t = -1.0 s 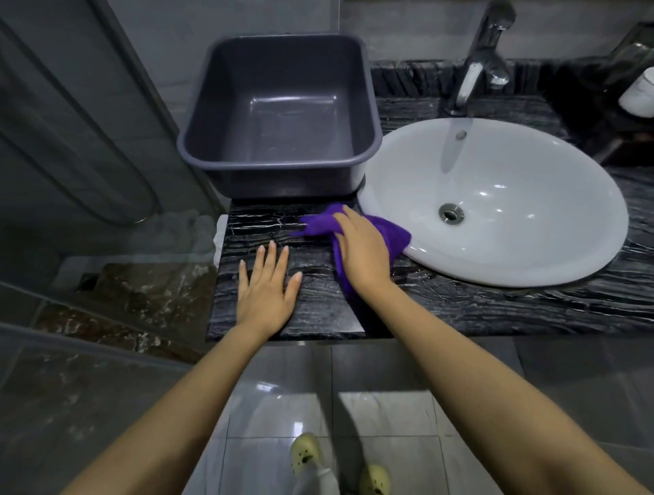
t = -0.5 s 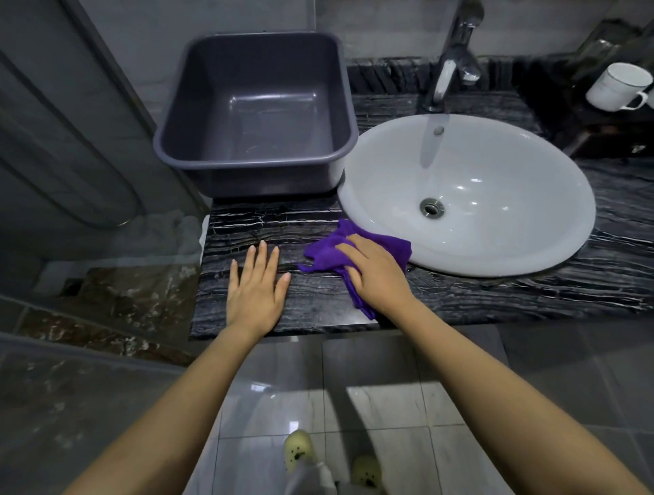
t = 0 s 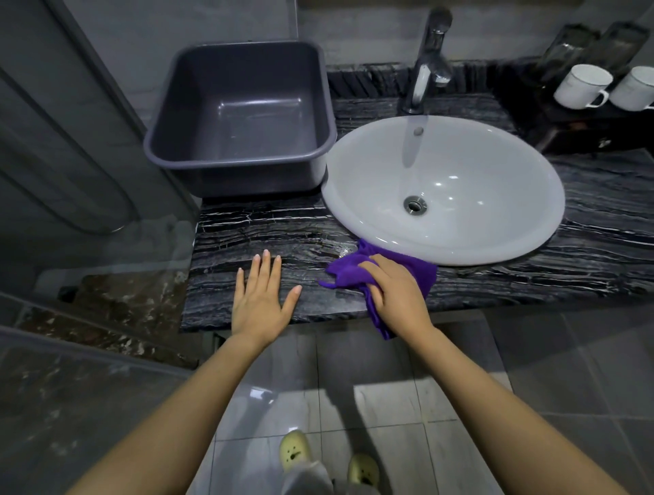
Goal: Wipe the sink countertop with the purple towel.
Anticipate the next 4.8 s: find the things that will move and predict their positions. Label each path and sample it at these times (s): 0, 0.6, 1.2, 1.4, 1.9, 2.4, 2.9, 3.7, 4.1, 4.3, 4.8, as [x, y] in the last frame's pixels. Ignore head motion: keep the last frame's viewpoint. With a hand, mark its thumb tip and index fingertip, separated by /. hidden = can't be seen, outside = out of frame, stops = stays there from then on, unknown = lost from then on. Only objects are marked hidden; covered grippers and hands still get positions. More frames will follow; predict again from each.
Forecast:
purple towel: [383, 279] [434, 282] [354, 264] [328, 250] [348, 259] [392, 301] [317, 313] [342, 256] [332, 273] [330, 274] [289, 221]
left hand: [297, 287]/[275, 254] [297, 287]/[274, 255] [296, 287]/[274, 255] [295, 286]/[273, 255] [287, 292]/[262, 259] [287, 290]/[263, 260] [300, 290]/[305, 275] [322, 262]/[318, 244] [291, 257]/[290, 250] [264, 270]/[249, 243] [263, 272]/[248, 244]
right hand: [373, 283]/[362, 269] [418, 287]/[417, 268] [331, 263]/[332, 246] [307, 248]/[307, 229] [330, 270]/[323, 255] [367, 308]/[367, 294] [296, 314]/[300, 271] [358, 247]/[356, 241] [338, 288]/[325, 269] [336, 287]/[324, 270] [295, 227]/[283, 212]

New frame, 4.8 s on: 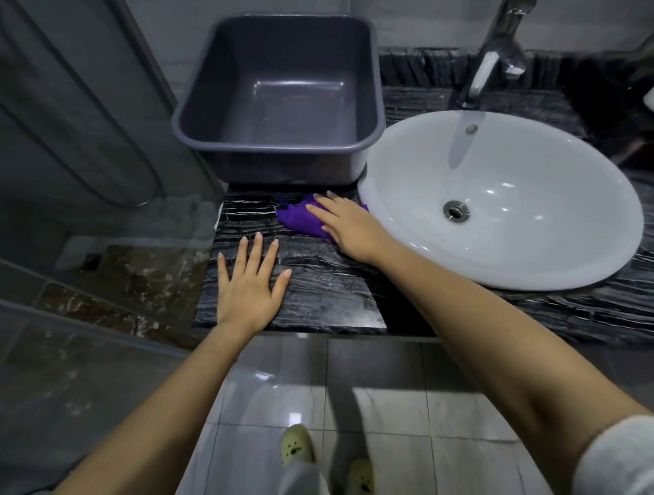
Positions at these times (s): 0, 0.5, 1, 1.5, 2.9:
purple towel: [319, 217] [400, 280] [340, 286] [262, 288] [264, 272]
left hand: [286, 271]/[272, 238] [286, 269]/[273, 238] [277, 264]/[273, 238] [228, 271]/[235, 249] [250, 251]/[247, 237]
right hand: [325, 224]/[313, 206] [408, 294]/[394, 274] [317, 312]/[322, 279] [235, 308]/[244, 266] [302, 249]/[306, 253]

